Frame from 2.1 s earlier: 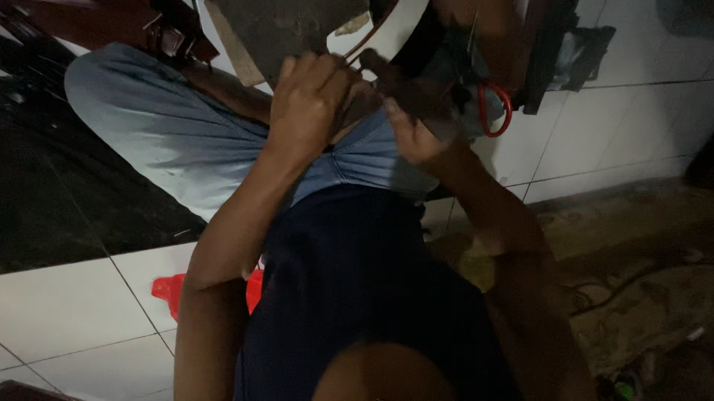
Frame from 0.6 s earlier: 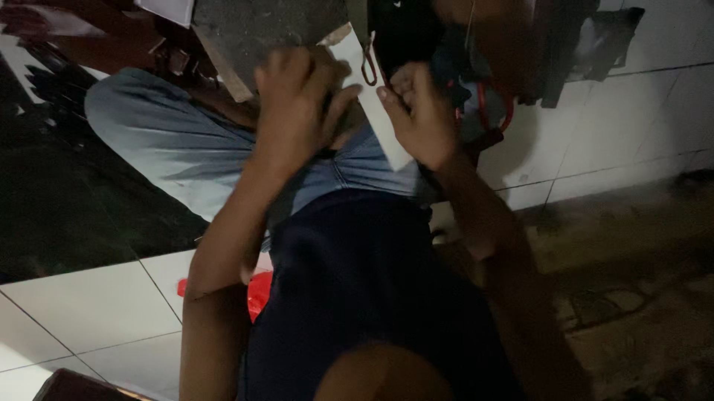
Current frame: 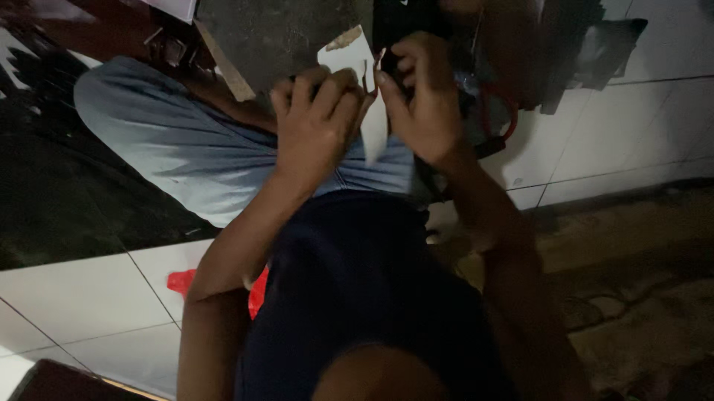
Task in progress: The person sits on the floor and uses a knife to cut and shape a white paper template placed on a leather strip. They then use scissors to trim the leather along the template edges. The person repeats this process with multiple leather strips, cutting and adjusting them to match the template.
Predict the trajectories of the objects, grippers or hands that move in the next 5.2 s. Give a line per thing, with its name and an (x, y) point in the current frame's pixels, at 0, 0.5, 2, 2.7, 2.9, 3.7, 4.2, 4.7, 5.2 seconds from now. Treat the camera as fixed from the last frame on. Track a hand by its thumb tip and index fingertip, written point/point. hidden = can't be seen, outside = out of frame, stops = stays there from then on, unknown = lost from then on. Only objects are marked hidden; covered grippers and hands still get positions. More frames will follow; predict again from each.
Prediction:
brown leather strip with white backing: (374, 111) (384, 96) (375, 86) (380, 104) (378, 107) (370, 110) (357, 124) (355, 119) (355, 117)
left hand: (366, 98)/(354, 91) (359, 79)/(360, 52) (362, 77)/(364, 55) (365, 106)/(358, 92) (380, 105)/(358, 81) (373, 88)/(345, 61) (360, 104)/(351, 86) (363, 102)/(350, 84) (364, 100)/(348, 83)
right hand: (378, 76)/(393, 45) (375, 86)/(384, 57) (371, 73)/(377, 60) (377, 77)/(370, 53) (374, 74)/(375, 56) (384, 81)/(396, 37) (378, 95)/(376, 70) (368, 71)/(358, 56) (373, 81)/(361, 66)

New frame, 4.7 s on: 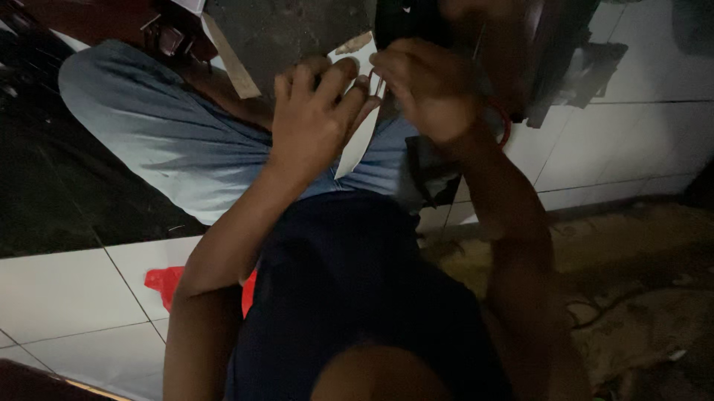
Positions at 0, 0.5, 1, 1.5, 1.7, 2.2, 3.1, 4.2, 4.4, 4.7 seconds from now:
brown leather strip with white backing: (364, 120) (363, 118) (361, 121) (360, 118) (357, 123) (358, 118) (355, 124) (369, 101) stops
left hand: (372, 103)/(361, 85) (373, 101)/(359, 83) (369, 95)/(354, 84) (364, 86)/(358, 62) (369, 87)/(367, 67) (372, 88)/(371, 70) (371, 86)/(369, 72) (366, 90)/(362, 70) (369, 91)/(364, 76) (369, 91)/(364, 75)
right hand: (380, 72)/(373, 57) (384, 83)/(375, 67) (387, 73)/(380, 59) (390, 72)/(378, 52) (393, 57)/(392, 51) (379, 72)/(388, 71) stops

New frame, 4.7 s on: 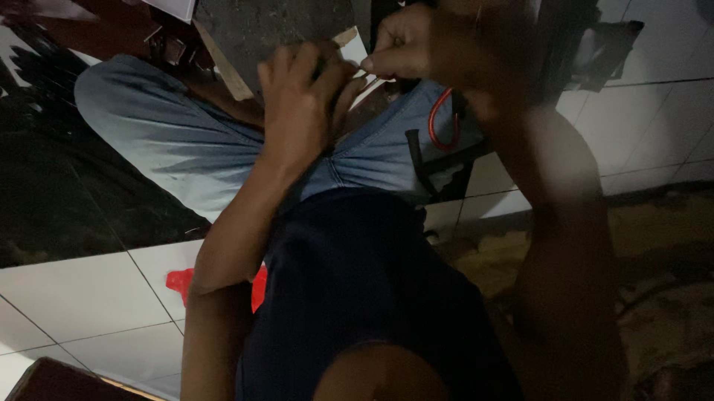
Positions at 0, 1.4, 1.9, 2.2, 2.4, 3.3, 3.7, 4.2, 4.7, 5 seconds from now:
brown leather strip with white backing: (361, 94) (359, 91) (358, 92) (357, 89) (355, 95) (355, 94) (362, 90) (368, 84) (369, 80) (369, 72)
dark metal hammer: (451, 159) (441, 173) (415, 99) (418, 92) (400, 91) (397, 93) (428, 95) (442, 157) hidden hidden
left hand: (358, 86)/(352, 70) (350, 83)/(348, 70) (354, 83)/(349, 74) (353, 81)/(347, 74) (354, 83)/(343, 67) (346, 87)/(343, 77) (355, 85)/(347, 73) (358, 79)/(354, 60) (355, 79)/(359, 54) (350, 84)/(360, 58)
right hand: (366, 68)/(383, 66) (448, 179)/(437, 147) (403, 109)/(408, 84) (398, 103)/(400, 84) (389, 105)/(394, 94) (390, 101)/(396, 90) (401, 107)/(405, 109) (420, 139)/(431, 125) (374, 42)/(371, 50) (374, 40)/(373, 51)

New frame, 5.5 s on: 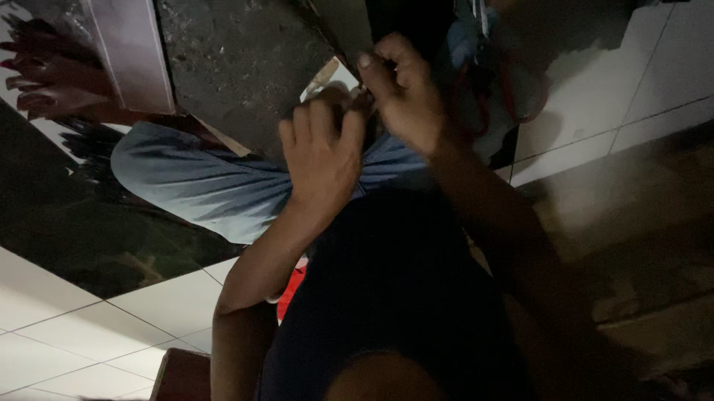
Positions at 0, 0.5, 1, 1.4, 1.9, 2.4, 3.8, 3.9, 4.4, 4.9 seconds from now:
brown leather strip with white backing: (368, 102) (375, 93) (376, 74) (370, 75) (362, 65) (432, 53) (340, 150) (346, 158) (367, 155) (364, 138)
red-handled scissors: (486, 56) (486, 56) (486, 56) (486, 56) (486, 56) (486, 56) (391, 149) (384, 147) (404, 145) (392, 161)
left hand: (351, 114)/(353, 98) (352, 112)/(349, 109) (358, 112)/(355, 104) (365, 107)/(356, 104) (378, 104)/(374, 80) (360, 143)/(351, 106) (331, 147)/(298, 113) (337, 154)/(304, 121) (337, 159)/(312, 121) (318, 144)/(315, 122)
right hand: (365, 59)/(367, 70) (369, 42)/(372, 52) (363, 6)/(362, 9) (357, 13)/outside outside outside/(471, 2) (394, 173)/(409, 141) (391, 173)/(405, 140) (403, 155)/(410, 133) (399, 179)/(406, 150)

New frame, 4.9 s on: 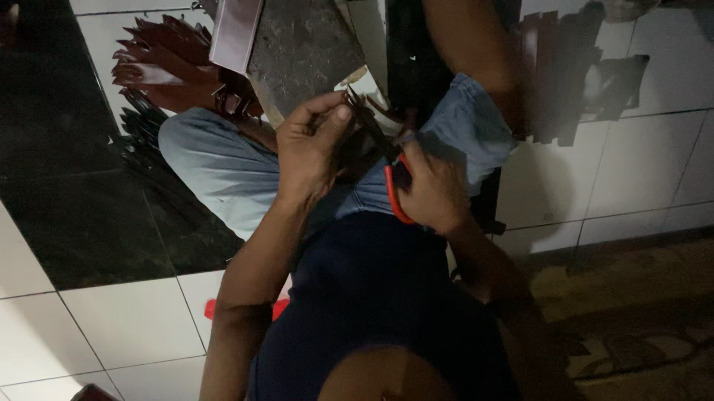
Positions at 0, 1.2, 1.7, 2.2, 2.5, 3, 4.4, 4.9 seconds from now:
brown leather strip with white backing: (377, 115) (255, 149) (128, 134) hidden hidden hidden hidden hidden
red-handled scissors: (389, 154) (488, 132) (470, 111) (463, 118) stops
left hand: (343, 110)/(343, 97) (182, 100)/(202, 81) (40, 90)/(39, 59) (200, 276)/(203, 251) outside/(227, 400) (224, 371)/(238, 370) (282, 248)/(291, 249) (264, 245)/(265, 250)
right hand: (392, 174)/(401, 149) (472, 142)/(496, 140) (460, 129)/(489, 109) (303, 98)/(303, 66) (189, 65)/(154, 20) (228, 19)/outside (363, 76)/(352, 66) unknown

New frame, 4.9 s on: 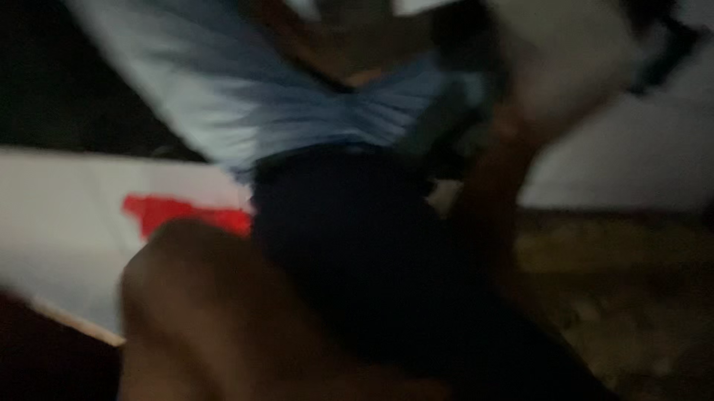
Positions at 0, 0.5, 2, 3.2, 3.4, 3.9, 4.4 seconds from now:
brown leather strip with white backing: hidden (595, 38) outside (255, 13) (257, 12) (281, 39) (356, 21)
left hand: (177, 170)/(178, 176) (206, 136)/(202, 142) outside (349, 37)/outside (343, 36)/(344, 7) (352, 30)/(357, 1) (353, 33)/(355, 5)

